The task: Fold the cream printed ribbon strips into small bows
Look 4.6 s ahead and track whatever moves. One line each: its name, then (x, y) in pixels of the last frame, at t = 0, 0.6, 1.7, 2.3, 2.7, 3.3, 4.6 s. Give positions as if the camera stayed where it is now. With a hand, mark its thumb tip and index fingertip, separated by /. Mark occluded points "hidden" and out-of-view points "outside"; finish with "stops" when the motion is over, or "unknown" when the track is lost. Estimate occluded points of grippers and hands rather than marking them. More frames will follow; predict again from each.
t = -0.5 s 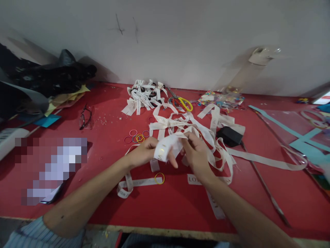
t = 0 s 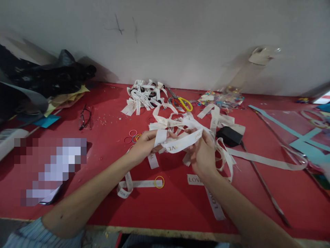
cream printed ribbon strip: (164, 140) (161, 148) (147, 160) (139, 150) (147, 171) (154, 167) (149, 151)
left hand: (169, 137)/(170, 145) (176, 150)/(182, 161) (174, 171)/(173, 177) (161, 158)/(164, 173) (179, 188)/(170, 209) (174, 185)/(183, 186) (158, 143)/(164, 132)
right hand: (193, 131)/(192, 130) (176, 141)/(175, 128) (152, 227)/(135, 224) (154, 167)/(148, 161) (157, 160)/(148, 148) (172, 143)/(166, 138) (156, 164)/(156, 169)

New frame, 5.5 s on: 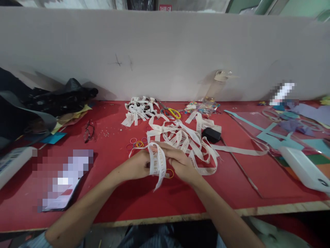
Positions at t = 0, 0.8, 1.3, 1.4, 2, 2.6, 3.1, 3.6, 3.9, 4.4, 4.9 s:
cream printed ribbon strip: (157, 162) (141, 152) (147, 149) (146, 149) (146, 150) (150, 152) (150, 155) (152, 158) (151, 157) (150, 157) (149, 153)
left hand: (160, 168)/(161, 173) (151, 145)/(160, 139) (156, 145)/(160, 138) (156, 145)/(159, 137) (155, 147)/(157, 136) (159, 150)/(162, 137) (157, 159)/(161, 140) (157, 159)/(164, 142) (158, 158)/(163, 143) (160, 158)/(164, 147) (159, 151)/(161, 140)
right hand: (166, 157)/(150, 150) (157, 157)/(155, 165) (154, 165)/(163, 178) (154, 167)/(162, 179) (153, 165)/(153, 167) (151, 167)/(149, 165) (155, 163)/(152, 163) (162, 152)/(159, 152) (161, 154)/(160, 158) (156, 163)/(156, 166) (157, 157)/(159, 156)

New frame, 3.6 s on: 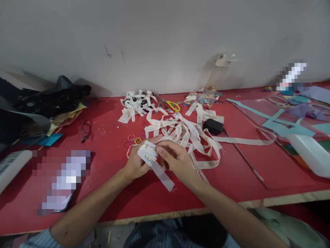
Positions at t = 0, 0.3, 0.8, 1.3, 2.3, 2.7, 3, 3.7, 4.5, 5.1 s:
cream printed ribbon strip: (149, 155) (148, 155) (147, 154) (146, 150) (145, 148) (148, 152) (150, 152) (147, 151) (141, 149) (149, 159)
left hand: (155, 155)/(161, 138) (156, 154)/(160, 138) (158, 155)/(162, 142) (156, 148)/(159, 135) (155, 148)/(157, 133) (159, 152)/(166, 141) (157, 153)/(160, 153) (156, 151)/(163, 141) (154, 143)/(155, 135) (160, 152)/(164, 144)
right hand: (158, 148)/(156, 148) (158, 150)/(158, 154) (152, 161)/(153, 163) (154, 153)/(157, 152) (156, 152)/(156, 148) (155, 156)/(151, 156) (157, 154)/(154, 147) (151, 162)/(142, 148) (148, 160)/(148, 146) (149, 162)/(149, 150)

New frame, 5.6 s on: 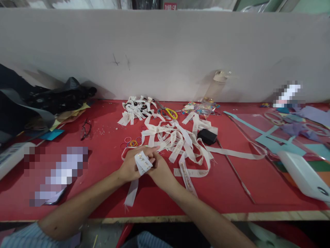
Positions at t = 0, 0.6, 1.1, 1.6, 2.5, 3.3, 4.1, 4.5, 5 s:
cream printed ribbon strip: (143, 163) (137, 160) (143, 161) (146, 162) (143, 153) (140, 163) (146, 162) (148, 154) (151, 160)
left hand: (153, 160)/(161, 148) (150, 162)/(150, 160) (154, 169)/(155, 162) (155, 165)/(154, 160) (150, 155)/(146, 158) (148, 166)/(143, 166) (153, 172)/(143, 171) (151, 161)/(148, 163) (150, 164)/(147, 166)
right hand: (144, 166)/(141, 155) (146, 168)/(143, 151) (139, 177)/(141, 154) (139, 176)/(142, 152) (147, 158)/(146, 160) (144, 166)/(139, 159) (157, 150)/(157, 153) (154, 156)/(151, 146) (149, 161)/(149, 161)

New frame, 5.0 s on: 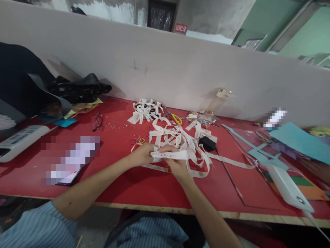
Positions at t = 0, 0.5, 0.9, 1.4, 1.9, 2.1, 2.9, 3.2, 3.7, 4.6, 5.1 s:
cream printed ribbon strip: (161, 156) (163, 158) (161, 158) (156, 152) (155, 152) (155, 153) (152, 147) stops
left hand: (158, 159)/(156, 161) (163, 167)/(159, 167) (154, 158)/(154, 161) (150, 152)/(153, 155) (152, 151)/(154, 154) (150, 153)/(153, 156) (159, 142)/(164, 143) (150, 131)/(161, 136) (157, 135)/(167, 141) (157, 140)/(168, 145) (159, 140)/(169, 144)
right hand: (162, 155)/(161, 156) (170, 151)/(168, 157) (171, 149)/(167, 161) (159, 155)/(159, 149) (157, 156)/(158, 159) (160, 153)/(158, 154) (160, 153)/(160, 146) (153, 156)/(153, 151) (157, 154)/(155, 151) (157, 156)/(154, 156) (157, 155)/(151, 151)

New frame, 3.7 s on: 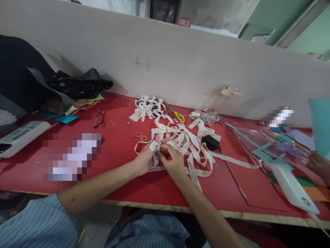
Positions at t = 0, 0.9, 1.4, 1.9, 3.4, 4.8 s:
left hand: (160, 133)/(170, 139) (159, 138)/(171, 143) (162, 138)/(172, 142) (160, 134)/(165, 140) (163, 143)/(166, 148) unknown
right hand: (159, 153)/(158, 149) (160, 154)/(156, 154) (159, 153)/(153, 149) (166, 149)/(161, 146) (164, 149)/(165, 148) (164, 149)/(165, 147)

